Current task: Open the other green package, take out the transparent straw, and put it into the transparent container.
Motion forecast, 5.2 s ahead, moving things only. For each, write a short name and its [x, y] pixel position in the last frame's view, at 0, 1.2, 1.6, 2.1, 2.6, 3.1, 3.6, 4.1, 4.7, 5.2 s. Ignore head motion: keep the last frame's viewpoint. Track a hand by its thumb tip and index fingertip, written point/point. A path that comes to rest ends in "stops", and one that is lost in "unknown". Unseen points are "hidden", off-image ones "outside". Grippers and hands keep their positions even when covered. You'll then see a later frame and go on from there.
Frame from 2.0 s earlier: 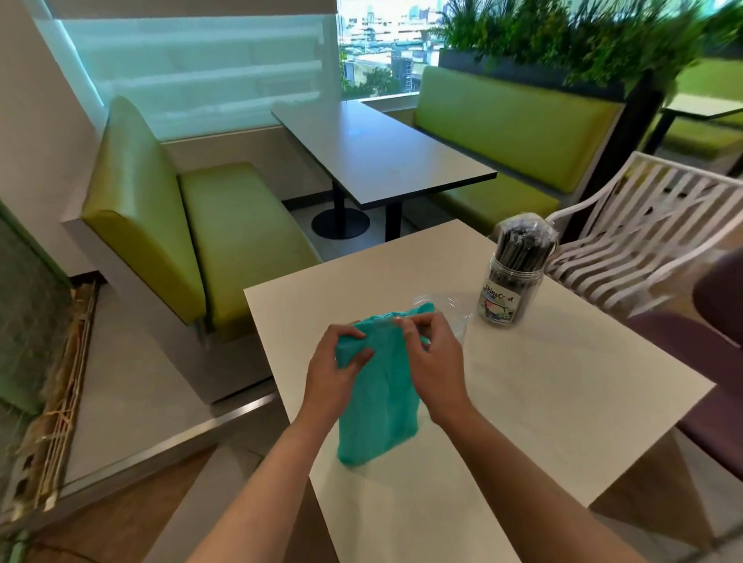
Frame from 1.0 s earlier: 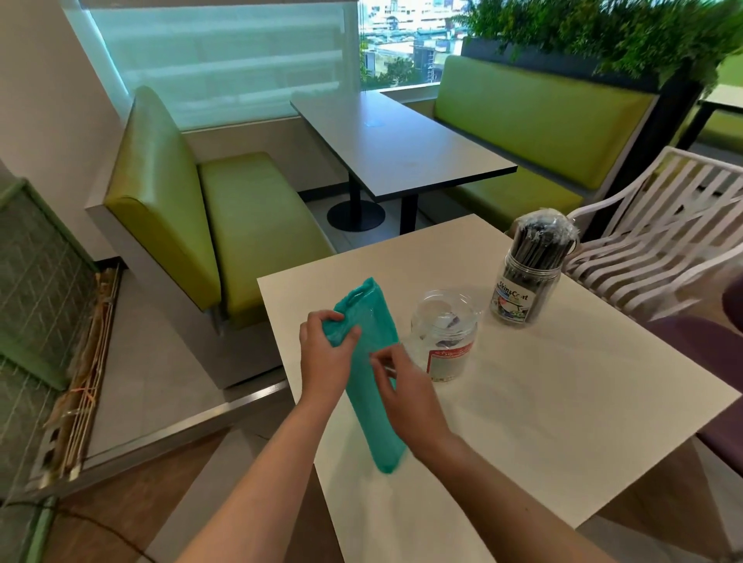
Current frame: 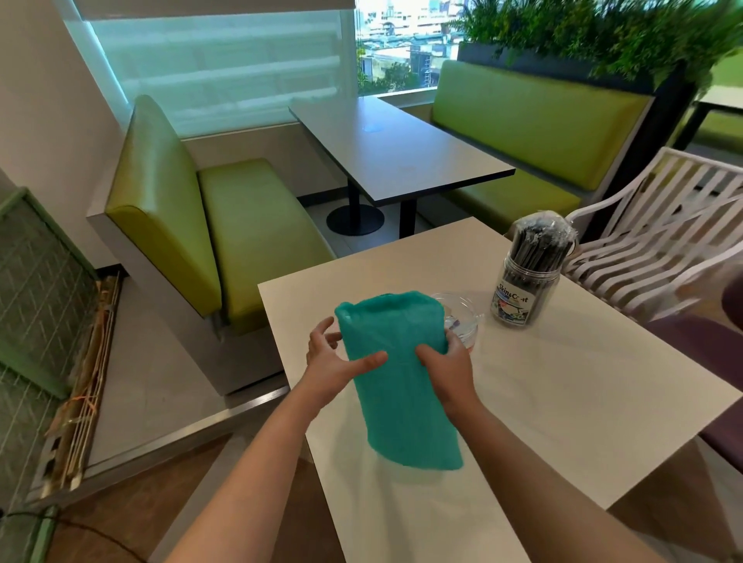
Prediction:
green plastic package of straws: [402, 381] [413, 406] [414, 406] [399, 379] [396, 366] [394, 372] [398, 379] [393, 385] [394, 382] [399, 379]
left hand: [389, 355]/[338, 321] [397, 416]/[403, 378] [397, 402]/[395, 369] [388, 327]/[378, 305] [359, 290]/[353, 280] [363, 302]/[379, 287] [351, 325]/[381, 314] [365, 390]/[371, 317] [379, 402]/[369, 321] [389, 409]/[379, 326]
right hand: [418, 351]/[422, 332] [436, 351]/[426, 329] [410, 334]/[410, 323] [420, 318]/[421, 306] [412, 303]/[403, 289] [403, 338]/[404, 340] [439, 328]/[432, 319] [428, 380]/[416, 333] [436, 372]/[415, 337] [410, 329]/[426, 332]

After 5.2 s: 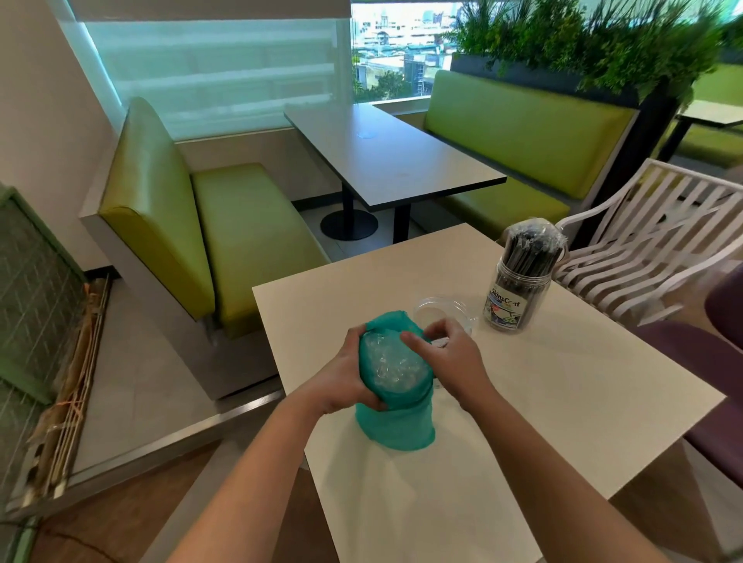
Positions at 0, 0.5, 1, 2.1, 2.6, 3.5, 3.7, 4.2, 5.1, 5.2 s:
green plastic package of straws: [395, 381] [396, 390] [399, 387] [394, 393] [389, 387] [375, 371] [371, 366] [368, 351] stops
bunch of transparent straws: hidden hidden hidden hidden hidden [414, 331] [413, 324] [439, 260] [443, 319] [440, 319]
left hand: [385, 410]/[375, 328] [383, 423]/[382, 356] [397, 413]/[377, 316] [394, 402]/[376, 340] [388, 395]/[362, 334] [395, 356]/[359, 313] [391, 354]/[358, 310] [386, 337]/[357, 296] [384, 347]/[358, 305] [381, 344]/[357, 305]
right hand: [406, 331]/[421, 334] [415, 351]/[415, 358] [428, 358]/[408, 332] [428, 371]/[413, 353] [398, 362]/[404, 338] [405, 327]/[412, 318] [405, 320]/[421, 306] [454, 231]/[473, 224] [420, 306]/[473, 284] [419, 309]/[450, 287]

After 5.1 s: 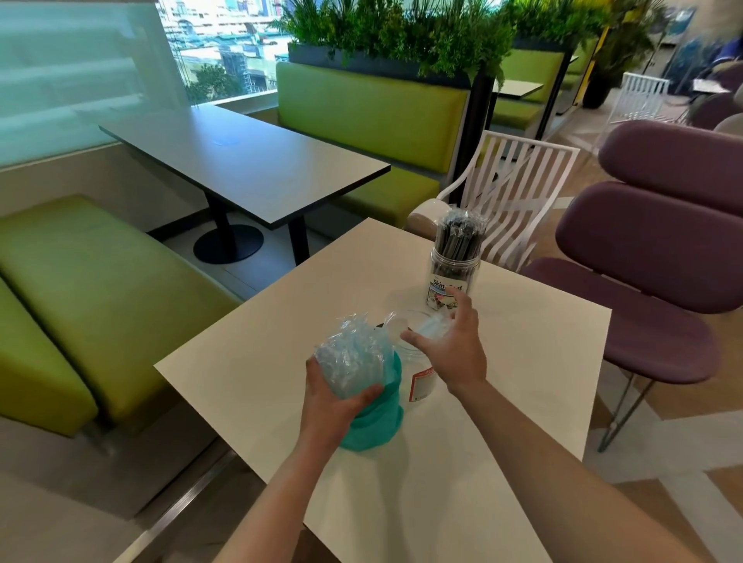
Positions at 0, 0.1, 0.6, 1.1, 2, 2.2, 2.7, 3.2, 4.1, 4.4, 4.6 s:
bunch of transparent straws: [430, 334] [424, 334] [421, 327] [414, 325] [403, 315] stops
left hand: [387, 389]/[333, 350] [386, 389]/[333, 350] [386, 388]/[334, 347] [386, 384]/[338, 346] [381, 385]/[331, 344] [382, 395]/[335, 345] [378, 380]/[335, 344] [379, 384]/[339, 346] [386, 378]/[337, 346] [385, 373]/[337, 344] [385, 369]/[335, 340]
right hand: [403, 329]/[447, 289] [400, 332]/[423, 298] [404, 296]/[422, 292] [394, 313]/[415, 285] [388, 356]/[382, 322] [377, 372]/[377, 347] [380, 363]/[380, 347] [382, 364]/[389, 349] [390, 348]/[388, 342] [376, 353]/[382, 336] [380, 344]/[387, 331]

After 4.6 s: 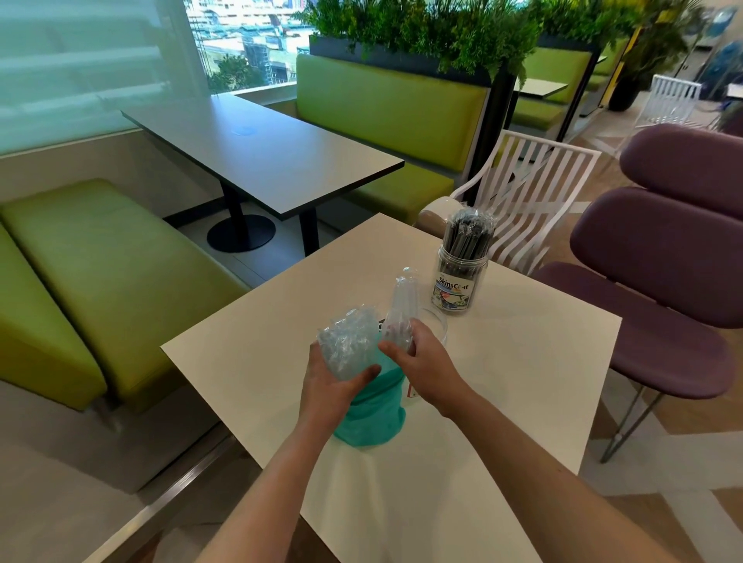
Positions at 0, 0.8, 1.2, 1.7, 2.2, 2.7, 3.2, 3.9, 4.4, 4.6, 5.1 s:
bunch of transparent straws: [397, 340] [393, 315] [409, 294] [445, 240] [423, 287] [410, 317] [410, 319] hidden hidden hidden hidden
bunch of transparent straws: hidden hidden hidden hidden hidden hidden hidden hidden [396, 349] [400, 349] [429, 282]
right hand: [379, 338]/[387, 325] [376, 300]/[385, 281] [400, 257]/[405, 248] [459, 181]/[466, 181] [418, 250]/[430, 246] [382, 306]/[410, 285] [393, 309]/[402, 275] [376, 352]/[385, 342] [382, 353]/[388, 343] [380, 351]/[387, 341] [431, 245]/[431, 243]

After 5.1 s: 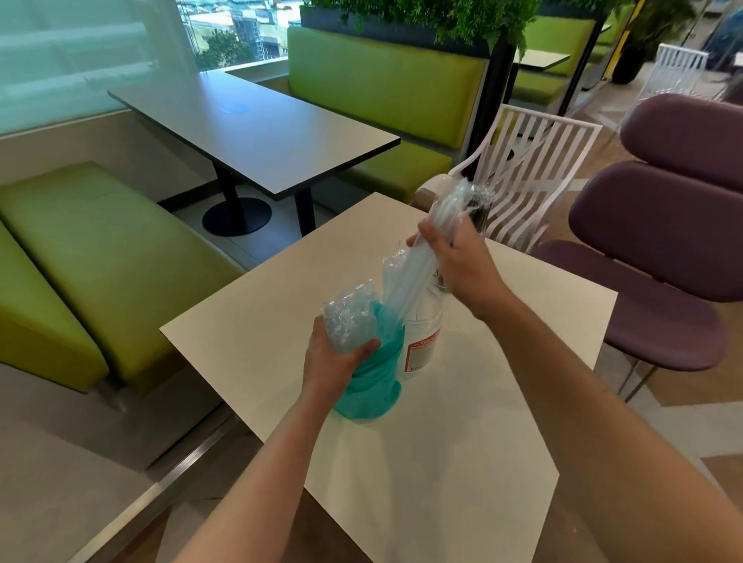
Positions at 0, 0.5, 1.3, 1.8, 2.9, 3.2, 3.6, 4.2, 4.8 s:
bunch of transparent straws: [423, 255] [435, 250] [418, 288] [417, 292] hidden hidden hidden hidden hidden
bunch of transparent straws: hidden hidden hidden hidden [394, 316] [399, 304] [406, 279] [435, 236] [404, 286]
right hand: [425, 218]/[425, 215] [424, 227]/[437, 215] [390, 297]/[407, 277] [408, 279]/[418, 263] [376, 318]/[384, 311] [381, 296]/[391, 300] [411, 242]/[406, 253] [454, 175]/[455, 185] [386, 277]/[397, 251]

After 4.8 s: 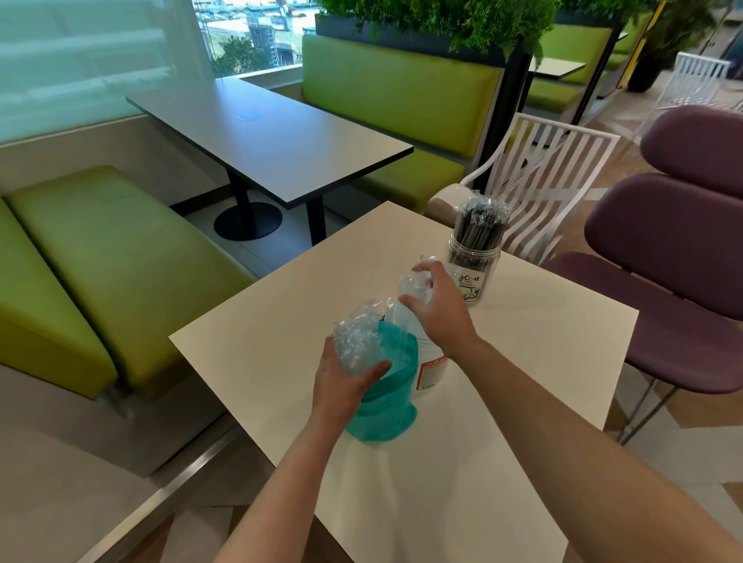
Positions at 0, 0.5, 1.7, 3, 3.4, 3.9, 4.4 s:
bunch of transparent straws: hidden hidden hidden [437, 281] [458, 244] [427, 295] [418, 305]
right hand: [401, 295]/[412, 268] [392, 294]/[398, 267] [412, 332]/[411, 309] [436, 244]/[439, 237] [465, 204]/[476, 191] [421, 276]/[437, 261] [396, 302]/[416, 270]

